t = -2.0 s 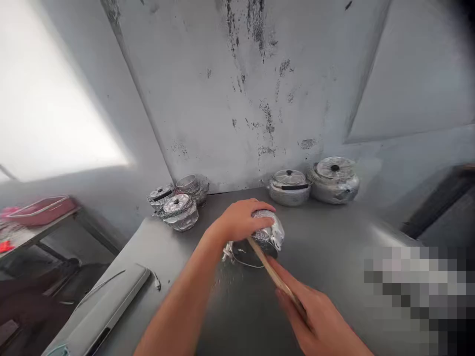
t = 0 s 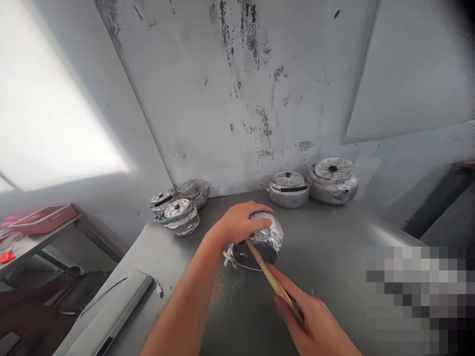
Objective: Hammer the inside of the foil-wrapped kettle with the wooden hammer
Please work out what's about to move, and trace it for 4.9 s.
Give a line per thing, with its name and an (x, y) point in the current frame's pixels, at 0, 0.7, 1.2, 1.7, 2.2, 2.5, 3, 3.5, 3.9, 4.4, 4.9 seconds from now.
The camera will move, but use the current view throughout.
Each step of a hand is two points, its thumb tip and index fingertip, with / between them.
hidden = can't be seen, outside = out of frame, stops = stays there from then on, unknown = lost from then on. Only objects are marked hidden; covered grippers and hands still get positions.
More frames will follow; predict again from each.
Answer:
right hand: (274, 295)/(261, 265) (273, 281)/(263, 264) (268, 271)/(263, 265) unknown

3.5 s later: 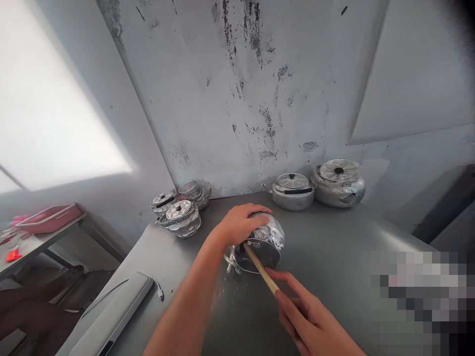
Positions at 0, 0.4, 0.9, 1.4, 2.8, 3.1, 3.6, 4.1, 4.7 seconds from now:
left hand: (267, 219)/(274, 215) (268, 220)/(275, 216) (268, 221)/(276, 216) (269, 221)/(277, 217) (280, 226)/(276, 222) (278, 225)/(278, 222) stops
right hand: (274, 285)/(266, 276) (274, 283)/(266, 274) (277, 283)/(267, 271) (278, 283)/(265, 275) (277, 299)/(264, 276) (279, 294)/(266, 274) (279, 294)/(267, 275) (278, 297)/(265, 278) (282, 302)/(267, 281)

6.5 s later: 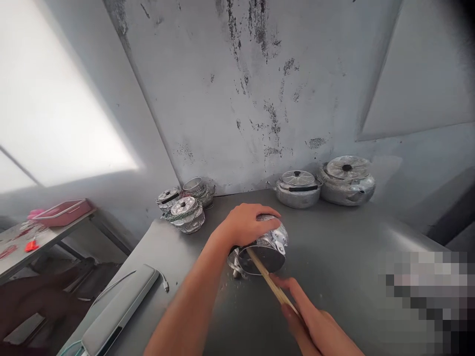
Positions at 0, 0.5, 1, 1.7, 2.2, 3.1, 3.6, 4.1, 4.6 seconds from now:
foil-wrapped kettle: (262, 245) (260, 244) (261, 246) (262, 258) (258, 254) (262, 253) (259, 255) (263, 254) (265, 252)
wooden-handled hammer: hidden hidden (278, 287) (299, 314) (288, 292) (302, 321) (300, 329) (295, 321) (290, 313)
left hand: (278, 221)/(282, 220) (277, 221)/(281, 220) (278, 222)/(281, 222) (289, 246)/(280, 222) (275, 245)/(276, 216) (292, 257)/(279, 220) (285, 247)/(277, 221) (288, 248)/(283, 222) (284, 240)/(282, 221)

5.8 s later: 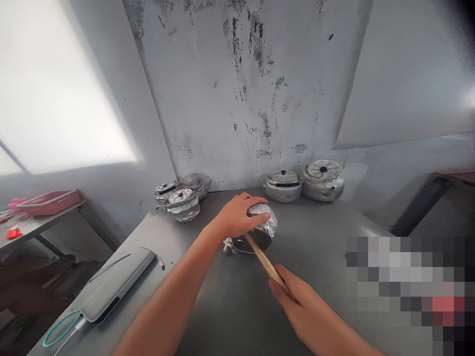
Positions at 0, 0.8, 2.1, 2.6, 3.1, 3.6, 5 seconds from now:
wooden-handled hammer: (269, 268) (270, 261) stops
right hand: (271, 278)/(276, 296) (272, 267)/(277, 293) stops

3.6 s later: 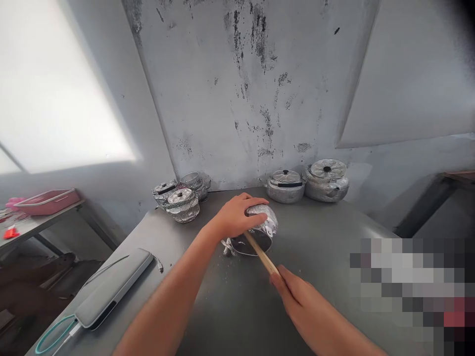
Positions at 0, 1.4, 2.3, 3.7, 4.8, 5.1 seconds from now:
foil-wrapped kettle: (254, 229) (254, 229) (254, 230) (253, 229) (246, 220) (241, 219)
wooden-handled hammer: (269, 265) (270, 264) (270, 263) (268, 262) (270, 251) (271, 249)
left hand: (265, 215)/(271, 204) (265, 217)/(271, 205) (265, 216)/(270, 204) (263, 215)/(269, 204) (247, 199)/(249, 195) (246, 206)/(241, 192)

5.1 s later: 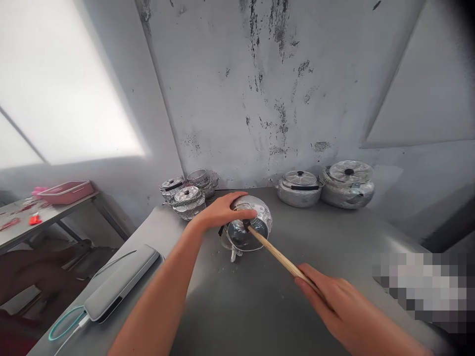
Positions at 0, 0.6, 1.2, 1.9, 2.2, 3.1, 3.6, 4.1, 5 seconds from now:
foil-wrapped kettle: (249, 223) (239, 203) (253, 209) (257, 233) (262, 241) (271, 242) stops
wooden-handled hammer: (281, 258) (311, 239) (361, 238) hidden hidden (291, 277) (285, 279) stops
left hand: (255, 211)/(250, 194) (236, 192)/(229, 175) (278, 258)/(247, 146) (288, 249)/(259, 195) (289, 251)/(271, 209) (288, 239)/(282, 209) (294, 235)/(283, 209) (289, 232)/(281, 209) (290, 230)/(281, 208)
right hand: (297, 282)/(301, 295) (310, 267)/(329, 285) (339, 253)/(343, 274) unknown

